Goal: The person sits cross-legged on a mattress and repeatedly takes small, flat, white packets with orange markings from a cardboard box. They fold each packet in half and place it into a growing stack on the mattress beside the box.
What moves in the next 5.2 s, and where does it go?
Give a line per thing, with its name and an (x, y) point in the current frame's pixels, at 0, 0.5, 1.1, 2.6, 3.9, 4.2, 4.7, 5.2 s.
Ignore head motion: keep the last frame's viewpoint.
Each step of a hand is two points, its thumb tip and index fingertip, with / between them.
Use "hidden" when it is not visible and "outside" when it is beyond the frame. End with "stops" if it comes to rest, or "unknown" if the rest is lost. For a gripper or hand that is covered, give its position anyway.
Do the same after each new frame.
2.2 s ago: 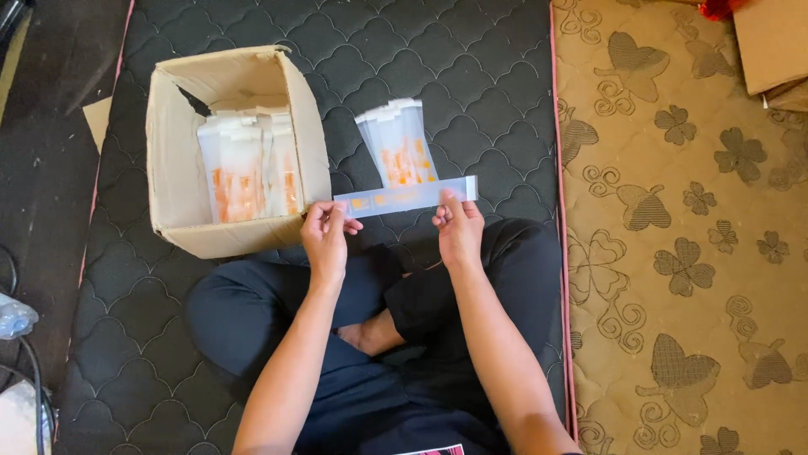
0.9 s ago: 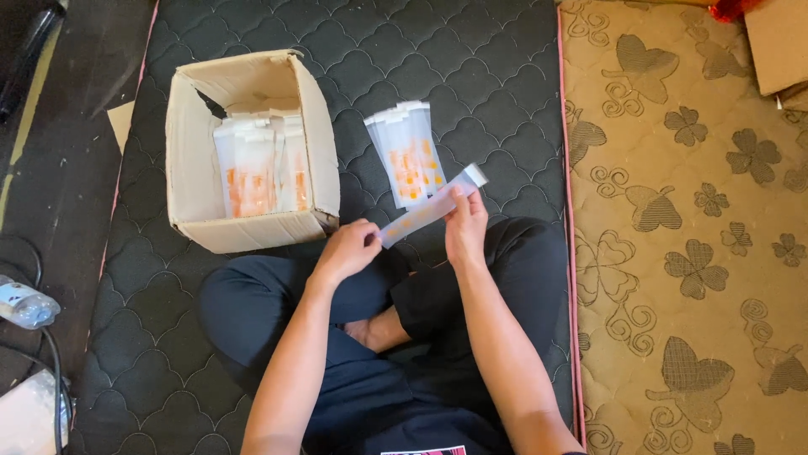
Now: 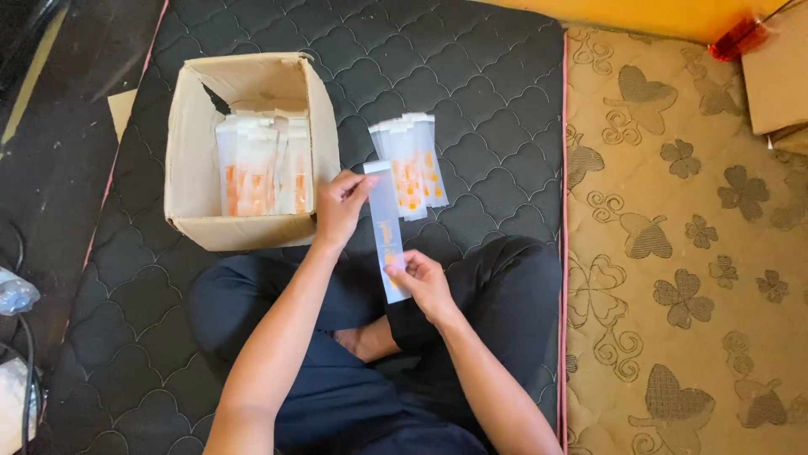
translucent packet with orange print: (386, 231) (381, 226) (388, 229) (398, 200) (396, 208) (425, 233) (414, 242) (397, 238)
left hand: (374, 179)/(376, 182) (367, 174)/(370, 176) (379, 175)/(380, 182) (348, 202)/(348, 205) (347, 212)/(348, 212) (393, 271)/(397, 256) (406, 205)/(404, 207) (384, 180)/(383, 181)
right hand: (385, 269)/(391, 264) (387, 274)/(392, 268) (388, 278)/(395, 273) (447, 200)/(453, 199) (450, 205)/(454, 203) (455, 201)/(457, 200) (410, 228)/(424, 196) (397, 265)/(404, 238)

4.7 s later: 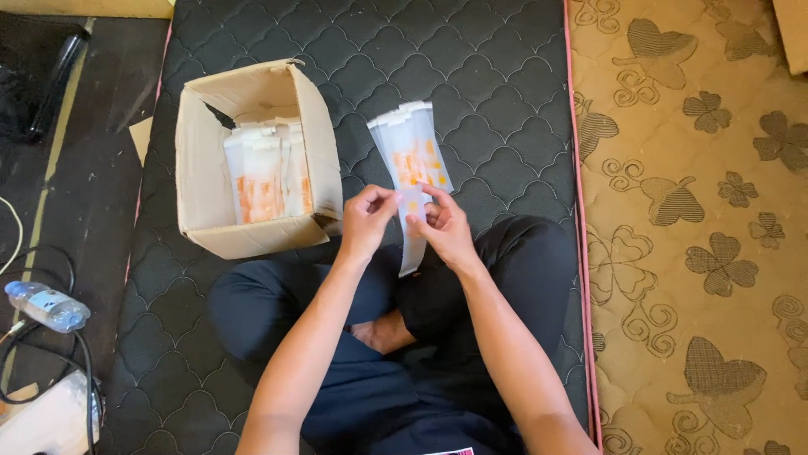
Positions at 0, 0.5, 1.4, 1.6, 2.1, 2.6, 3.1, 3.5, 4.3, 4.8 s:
translucent packet with orange print: (413, 231) (400, 230) (394, 209) (393, 211) (403, 228) (404, 193) (395, 178) (391, 193) (380, 187) (382, 187)
left hand: (400, 195)/(399, 197) (377, 173)/(376, 174) (370, 150)/(371, 154) (368, 154)/(368, 157) (383, 188)/(384, 188) (377, 178)/(384, 172) (376, 149)/(383, 163) (366, 143)/(376, 159) (357, 138)/(364, 154) (358, 140)/(367, 153)
right hand: (409, 218)/(420, 184) (400, 255)/(405, 229) (395, 250)/(390, 245) (397, 248)/(388, 250) (399, 254)/(397, 257) (401, 175)/(381, 173) (390, 161)/(380, 162) (387, 211)/(384, 203) (393, 250)/(391, 241) (393, 249)/(390, 241)

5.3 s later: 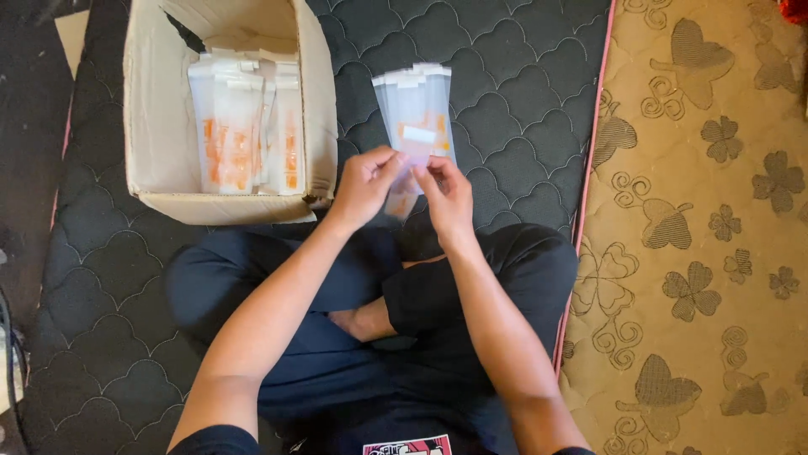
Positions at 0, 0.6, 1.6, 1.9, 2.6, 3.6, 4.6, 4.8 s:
translucent packet with orange print: (412, 174) (422, 142) (422, 134) (415, 134) stops
translucent packet with orange print: hidden hidden hidden hidden (256, 137) (357, 208) (389, 215) (390, 213)
left hand: (403, 157)/(409, 172) (426, 197)/(411, 177) (443, 176)/(439, 163) (215, 71)/(221, 73) (243, 123)/(233, 118) (333, 203)/(337, 201) stops
right hand: (415, 166)/(418, 163) (431, 105)/(429, 100) (434, 93)/(446, 93) (258, 53)/(255, 41) (259, 127)/(272, 126) (365, 206)/(366, 202) (449, 212)/(453, 205) (449, 211)/(452, 205)

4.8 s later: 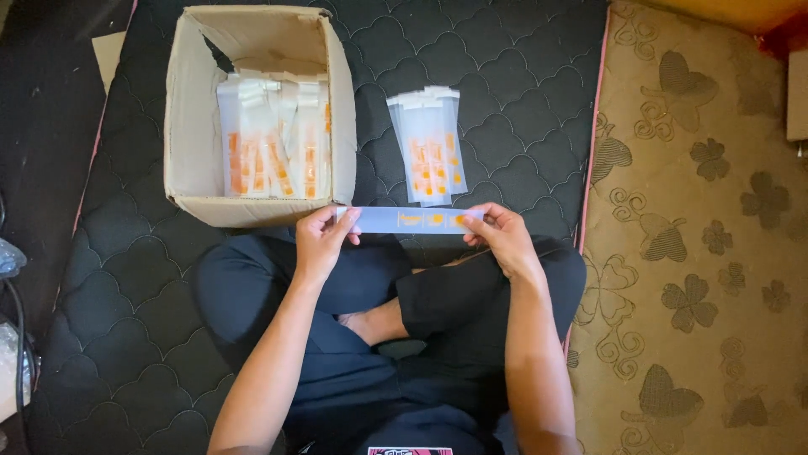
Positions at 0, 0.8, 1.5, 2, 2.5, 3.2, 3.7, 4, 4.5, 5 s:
translucent packet with orange print: (409, 220) (437, 204) (416, 200) (412, 207) (406, 209) (406, 209) (436, 175) (460, 216) (444, 204) (439, 199)
left hand: (356, 212)/(357, 211) (385, 226)/(381, 226) (407, 141)/(404, 163) (407, 140)/(403, 158) (411, 139)/(406, 156) (412, 140)/(406, 156) (380, 149)/(383, 146) (408, 213)/(408, 211) (377, 209)/(378, 209) (374, 201)/(376, 196)
right hand: (464, 219)/(467, 213) (487, 176)/(487, 170) (406, 189)/(417, 155) (411, 239)/(395, 242) (403, 251)/(391, 251) (399, 257)/(394, 250) (476, 203)/(479, 204) (431, 213)/(435, 208) (451, 202)/(456, 207) (477, 199)/(480, 203)

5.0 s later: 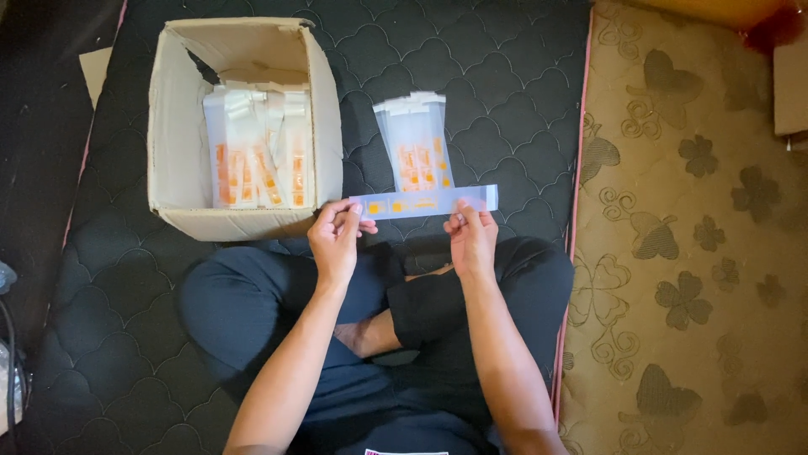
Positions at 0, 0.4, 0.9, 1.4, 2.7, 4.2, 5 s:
translucent packet with orange print: (423, 202) (421, 203) (421, 205) (440, 218) (402, 206) (389, 201) (412, 196)
left hand: (357, 207)/(359, 201) (354, 206)/(356, 200) (355, 208)/(356, 205) (391, 243)/(391, 240) (391, 157)/(391, 154) (381, 152)/(379, 148) (409, 158)/(410, 160)
right hand: (461, 201)/(464, 206) (458, 201)/(463, 206) (459, 202)/(464, 204) (454, 201)/(461, 194) (401, 262)/(406, 251) (396, 269)/(398, 267) (433, 178)/(411, 176)

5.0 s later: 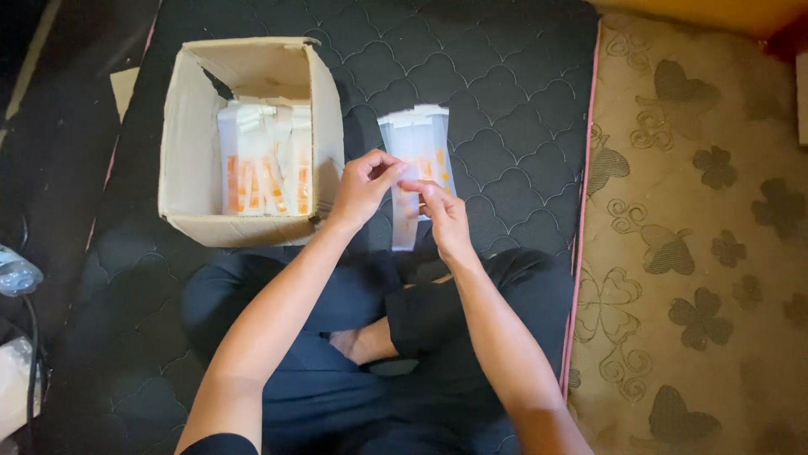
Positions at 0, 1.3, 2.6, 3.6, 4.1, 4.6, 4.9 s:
translucent packet with orange print: (405, 202) (392, 216) (430, 218) (417, 221) (416, 220) (416, 220) (426, 222)
left hand: (403, 166)/(404, 167) (388, 146)/(389, 147) (382, 222)/(380, 216) (352, 223)/(352, 219) (350, 223)/(348, 219) (351, 223)/(349, 219) (378, 255)/(377, 241)
right hand: (425, 185)/(404, 183) (408, 261)/(394, 263) (405, 235)/(412, 228) (455, 214)/(462, 218) (456, 215)/(461, 217) (454, 215)/(460, 215) (443, 206)/(446, 202)

